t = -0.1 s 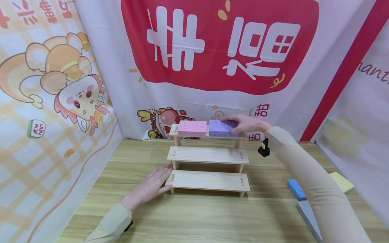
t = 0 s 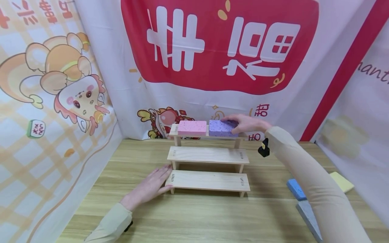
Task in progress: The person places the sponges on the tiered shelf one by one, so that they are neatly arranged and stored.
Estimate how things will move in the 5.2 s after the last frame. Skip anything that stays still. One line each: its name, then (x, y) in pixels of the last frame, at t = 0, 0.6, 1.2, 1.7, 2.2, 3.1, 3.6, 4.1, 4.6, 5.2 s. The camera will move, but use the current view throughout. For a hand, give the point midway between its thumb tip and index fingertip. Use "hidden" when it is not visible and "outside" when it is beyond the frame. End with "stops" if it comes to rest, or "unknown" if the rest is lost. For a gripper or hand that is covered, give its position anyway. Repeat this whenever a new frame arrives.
right hand: (223, 127) (224, 125) (234, 125) (244, 130) (252, 137) (268, 153) (279, 166) (290, 177) (298, 184) (308, 195)

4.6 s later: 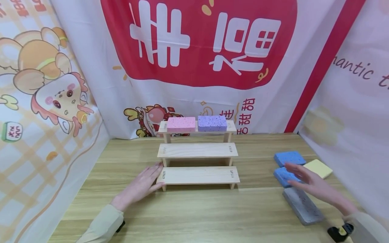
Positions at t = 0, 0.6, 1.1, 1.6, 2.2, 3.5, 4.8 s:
gray sponge: (303, 205) (303, 205) (303, 205) (303, 205) (301, 204) (299, 204) (295, 189)
right hand: (283, 173) (292, 182) (298, 188) (299, 197) (301, 201) (298, 202) (293, 188)

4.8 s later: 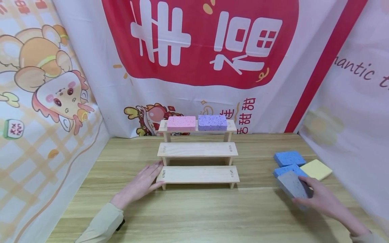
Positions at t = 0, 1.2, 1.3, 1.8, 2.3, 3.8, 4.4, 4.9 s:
gray sponge: (295, 188) (270, 167) (267, 165) (252, 158) (236, 153) (199, 150) (191, 149) (186, 149)
right hand: (292, 188) (267, 167) (264, 165) (248, 158) (233, 153) (197, 149) (189, 148) (183, 148)

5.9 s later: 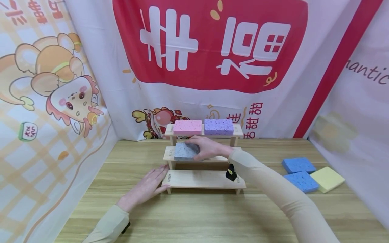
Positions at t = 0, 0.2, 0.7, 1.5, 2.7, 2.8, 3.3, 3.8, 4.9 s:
right hand: (186, 150) (186, 150) (185, 150) (186, 150) (198, 152) (200, 152) (214, 152) (229, 152) (271, 156)

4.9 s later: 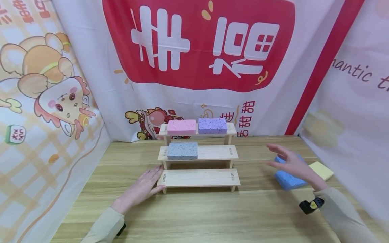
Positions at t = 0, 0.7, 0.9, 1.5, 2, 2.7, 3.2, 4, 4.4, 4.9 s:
right hand: (264, 153) (293, 158) (299, 160) (312, 163) (318, 167) (322, 168) (322, 169) (324, 175) (321, 174) (319, 175)

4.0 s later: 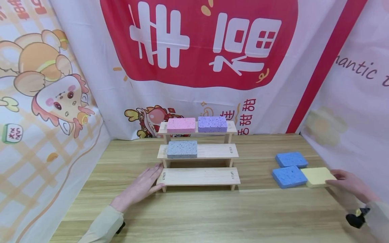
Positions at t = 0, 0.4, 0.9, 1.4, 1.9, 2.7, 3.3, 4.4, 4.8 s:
yellow sponge: (318, 176) (317, 176) (316, 176) (317, 176) (320, 177) (325, 178) (318, 170) (286, 160) (279, 158)
right hand: (325, 175) (323, 173) (321, 174) (321, 175) (323, 177) (330, 177) (321, 170) (291, 160) (284, 158)

